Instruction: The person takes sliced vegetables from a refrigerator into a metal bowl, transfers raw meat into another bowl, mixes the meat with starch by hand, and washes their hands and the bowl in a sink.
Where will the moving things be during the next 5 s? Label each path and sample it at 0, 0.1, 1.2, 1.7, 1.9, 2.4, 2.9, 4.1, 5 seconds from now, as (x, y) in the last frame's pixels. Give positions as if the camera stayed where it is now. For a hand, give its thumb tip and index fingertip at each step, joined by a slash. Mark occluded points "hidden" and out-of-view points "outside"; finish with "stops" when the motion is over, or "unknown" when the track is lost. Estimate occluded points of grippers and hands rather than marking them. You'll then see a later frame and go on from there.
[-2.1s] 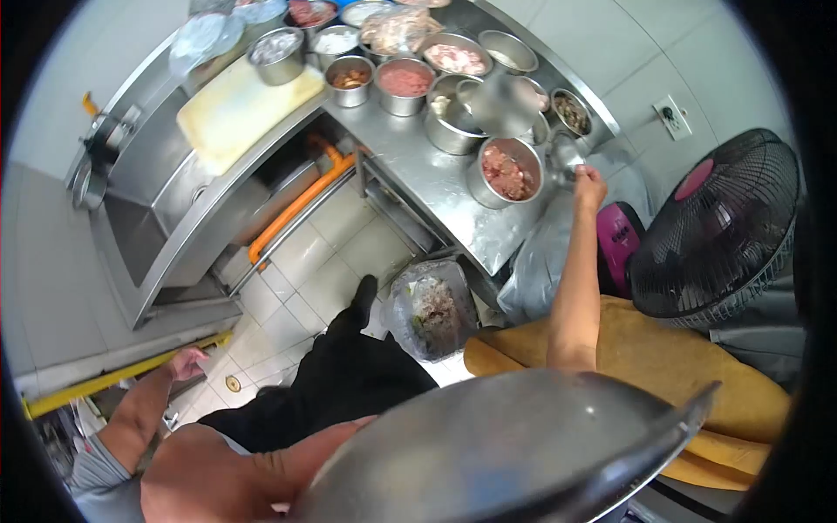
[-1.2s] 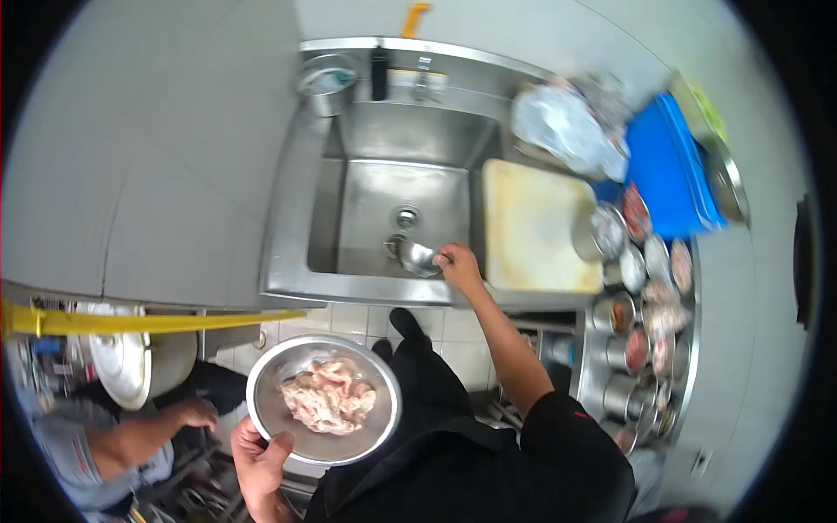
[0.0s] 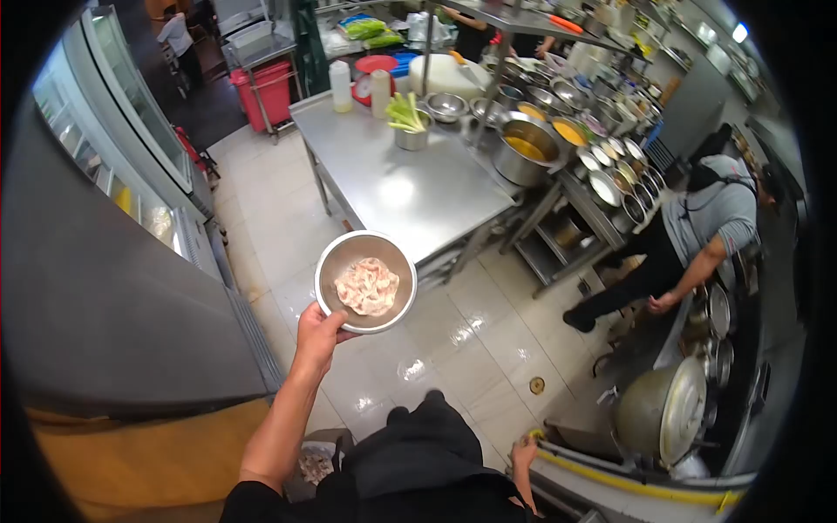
metal bowl of raw meat: (366, 281) (347, 252) hidden (374, 58) (374, 58) (345, 40) (265, 202) (336, 246) (324, 238)
left hand: (349, 313)/(351, 301) (332, 275)/(335, 265) unknown
right hand: (516, 442)/(524, 435) (494, 431)/(499, 427) unknown

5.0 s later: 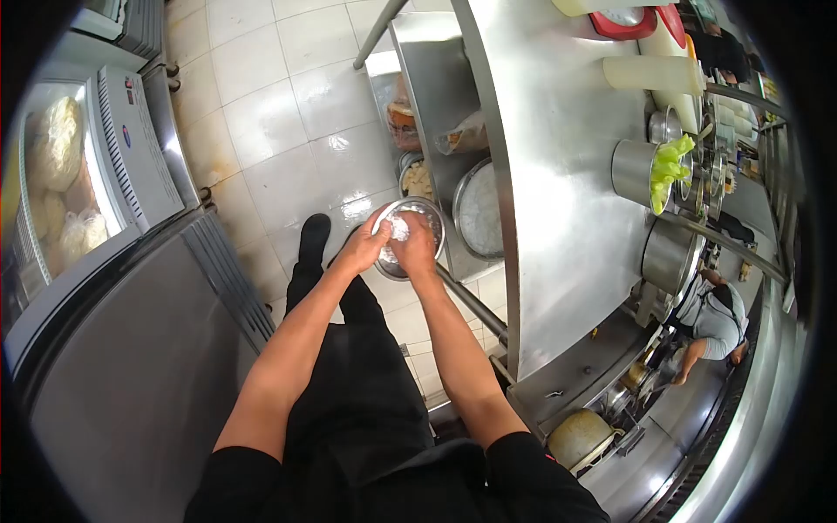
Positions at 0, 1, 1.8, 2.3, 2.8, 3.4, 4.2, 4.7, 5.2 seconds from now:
metal bowl of raw meat: (409, 238) (427, 241) (451, 341) (480, 453) (429, 508) outside outside outside outside
left hand: (389, 216)/(387, 201) (415, 221)/(411, 208) (454, 330)/(447, 310) (496, 456)/(484, 449) (451, 517)/(440, 510) outside unknown
right hand: (394, 237)/(402, 211) (468, 210)/(480, 200) (453, 361)/(473, 338) (480, 460)/(488, 455) (436, 517)/(444, 519) outside outside outside outside

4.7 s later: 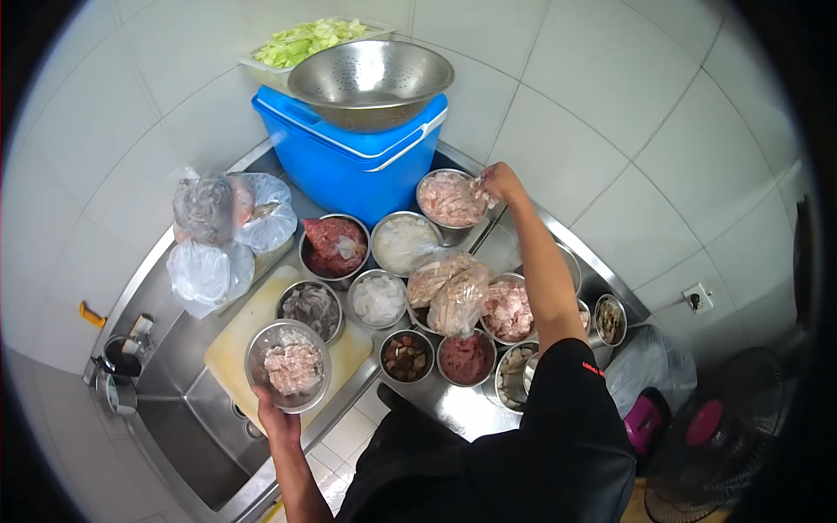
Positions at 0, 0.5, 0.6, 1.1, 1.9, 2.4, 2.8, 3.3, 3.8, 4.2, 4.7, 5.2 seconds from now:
metal bowl of raw meat: (288, 366) (275, 381) (264, 396) (235, 459) outside outside outside outside outside outside outside outside
left hand: (252, 383)/(270, 363) (241, 403)/(256, 382) (235, 417)/(246, 396) (220, 479)/(224, 461) outside outside outside outside outside outside outside outside
right hand: (477, 184)/(481, 182) (281, 369)/(265, 364) (270, 391)/(250, 380) (232, 463)/(212, 457) outside outside outside unknown

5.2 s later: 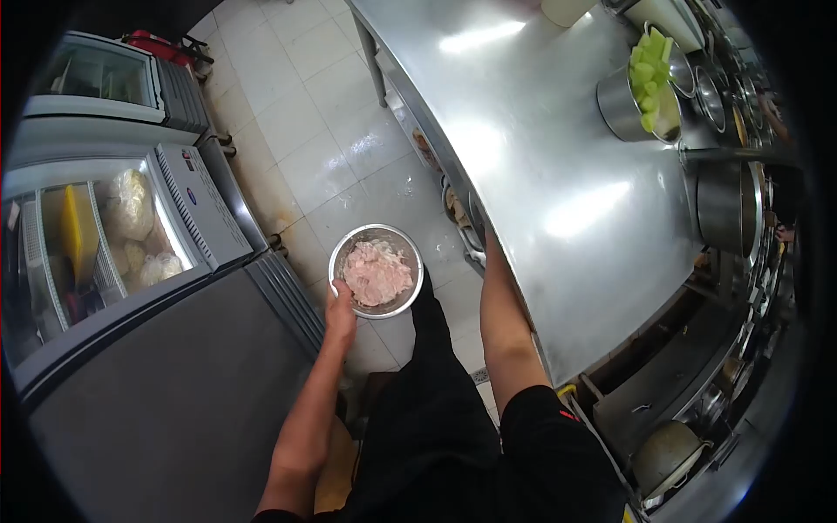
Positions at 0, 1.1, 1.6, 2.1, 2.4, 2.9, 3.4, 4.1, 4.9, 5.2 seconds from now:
metal bowl of raw meat: (375, 271) (508, 388) (566, 457) (580, 496) (587, 494) (580, 495) outside (583, 510) outside (586, 509)
left hand: (338, 276)/(346, 267) (486, 379)/(493, 365) (569, 456)/(573, 434) (589, 496)/(596, 479) (594, 493)/(598, 480) (590, 495)/(592, 478) outside/(608, 509) (593, 509)/(601, 494) outside (597, 509)/(602, 494)
right hand: (495, 204)/(497, 206) (485, 403)/(492, 389) (563, 474)/(584, 465) (568, 503)/(582, 490) (580, 517)/(597, 509) (586, 502)/(595, 494) (573, 520)/(585, 512) (582, 511)/(583, 510) outside/(586, 517) (591, 522)/(604, 518)

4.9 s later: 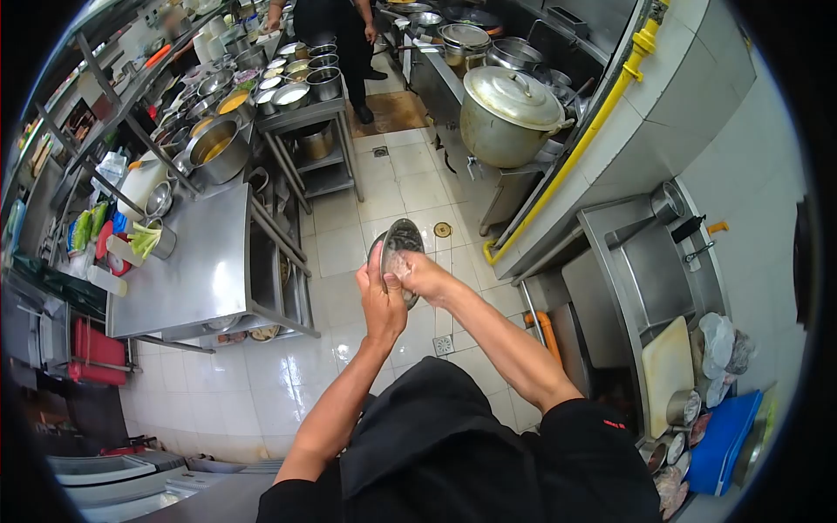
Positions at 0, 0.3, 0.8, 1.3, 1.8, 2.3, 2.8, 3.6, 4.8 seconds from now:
metal bowl of raw meat: (402, 263) (415, 252) (441, 243) (404, 212) (358, 167) (343, 128) (345, 95) (308, 73) (264, 22)
left hand: (393, 266)/(377, 242) (380, 242)/(387, 236) (409, 234)/(412, 230) (374, 202)/(378, 201) (338, 163)/(338, 160) (327, 122)/(327, 120) (321, 91)/(331, 95) (288, 74)/(297, 78) (227, 70)/(228, 83)
right hand: (388, 273)/(383, 259) (412, 243)/(405, 224) (424, 233)/(428, 233) (404, 222)/(400, 217) (355, 163)/(354, 149) (345, 139)/(341, 137) (353, 90)/(346, 86) (311, 68)/(302, 62) (272, 21)/(272, 23)

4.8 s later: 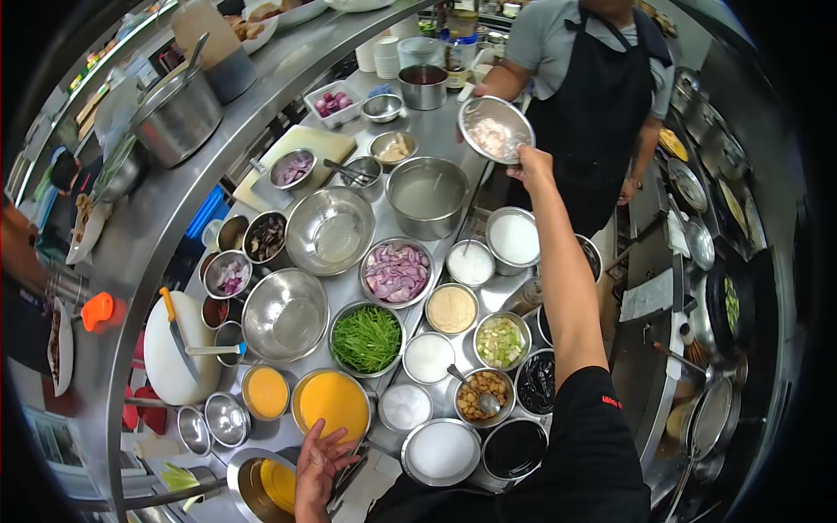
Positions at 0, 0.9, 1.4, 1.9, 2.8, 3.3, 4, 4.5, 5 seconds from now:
left hand: (314, 447)/(321, 418) outside outside unknown
right hand: (516, 145)/(513, 147) outside outside unknown

